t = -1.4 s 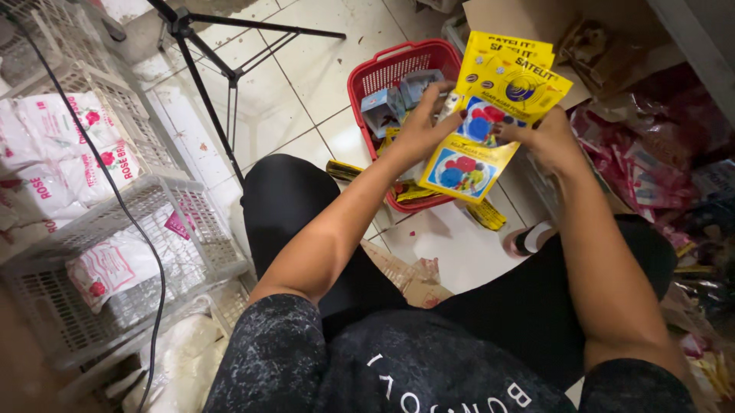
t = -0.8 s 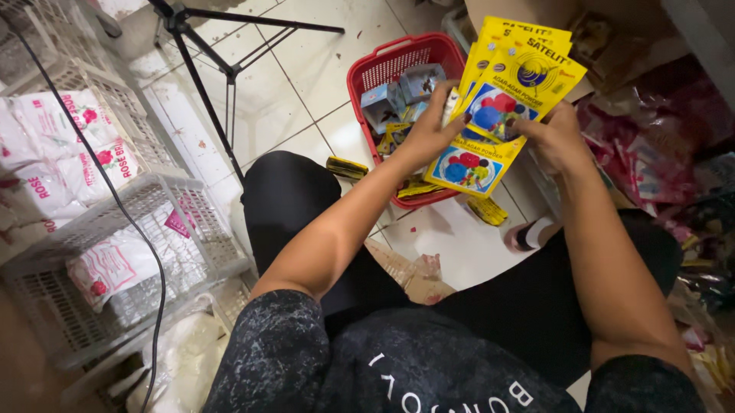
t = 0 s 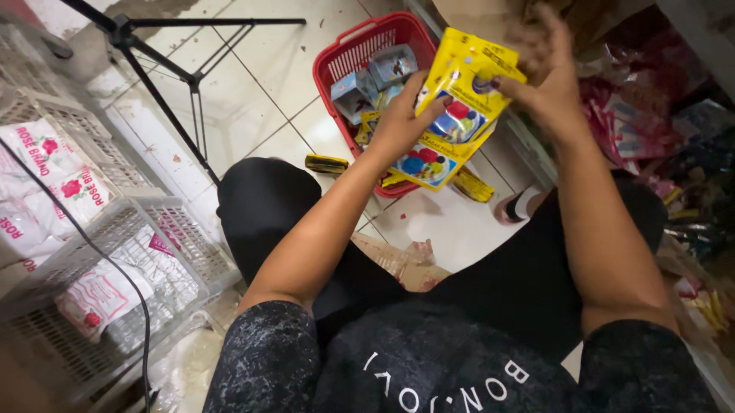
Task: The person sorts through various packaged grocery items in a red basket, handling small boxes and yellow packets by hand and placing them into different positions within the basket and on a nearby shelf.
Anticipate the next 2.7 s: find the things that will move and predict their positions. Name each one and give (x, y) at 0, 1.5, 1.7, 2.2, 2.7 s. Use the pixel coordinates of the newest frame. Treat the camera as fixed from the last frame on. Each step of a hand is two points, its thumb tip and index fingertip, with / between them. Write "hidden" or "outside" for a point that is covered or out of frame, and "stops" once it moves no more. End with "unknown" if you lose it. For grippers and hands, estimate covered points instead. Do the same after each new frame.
stack of yellow Satelit agar-agar packets: (457, 109) (451, 127) (450, 134) (449, 129) (445, 140)
left hand: (445, 102)/(434, 76) (435, 120)/(440, 91) (436, 123)/(443, 92) (427, 105)/(442, 85) (431, 107)/(440, 84)
right hand: (493, 89)/(523, 19) (452, 126)/(493, 47) (455, 119)/(490, 47) (438, 131)/(480, 46) (459, 133)/(468, 103)

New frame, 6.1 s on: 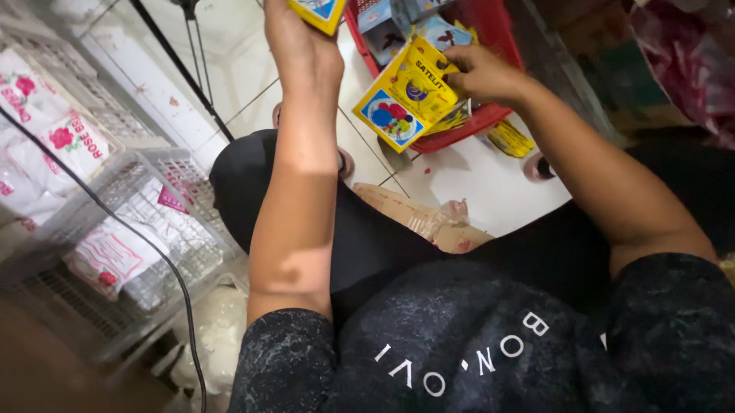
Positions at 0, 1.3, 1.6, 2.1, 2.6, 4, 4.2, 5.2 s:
stack of yellow Satelit agar-agar packets: (408, 94) hidden hidden hidden (511, 53) outside (537, 10) (460, 21)
yellow Satelit agar-agar box: (318, 11) outside (467, 7) (451, 2) (434, 16) (404, 5) (418, 9) hidden
left hand: outside outside (428, 6)/outside (420, 20)/outside (378, 14)/(441, 5) outside/(334, 9) (405, 4)/outside (432, 19)/outside
right hand: (444, 82)/(430, 74) (492, 20)/(475, 9) (525, 30)/outside (518, 45)/outside (496, 73)/(513, 26) outside (585, 13)/(593, 1) (484, 68)/(481, 34)

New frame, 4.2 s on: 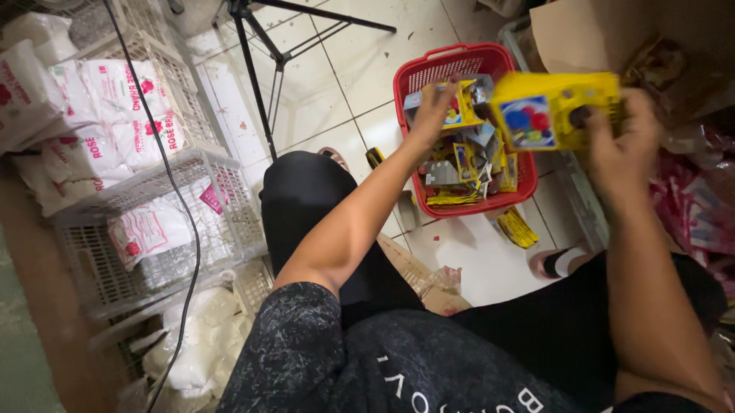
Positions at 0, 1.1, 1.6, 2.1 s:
stack of yellow Satelit agar-agar packets: (557, 111) (497, 109) hidden hidden
yellow Satelit agar-agar box: (462, 103) hidden hidden (487, 107)
left hand: (455, 93)/(442, 85) (476, 103)/(481, 91) unknown
right hand: (593, 119)/(600, 112) (511, 145)/(512, 122) (483, 171)/(483, 159) (437, 188)/(439, 169)

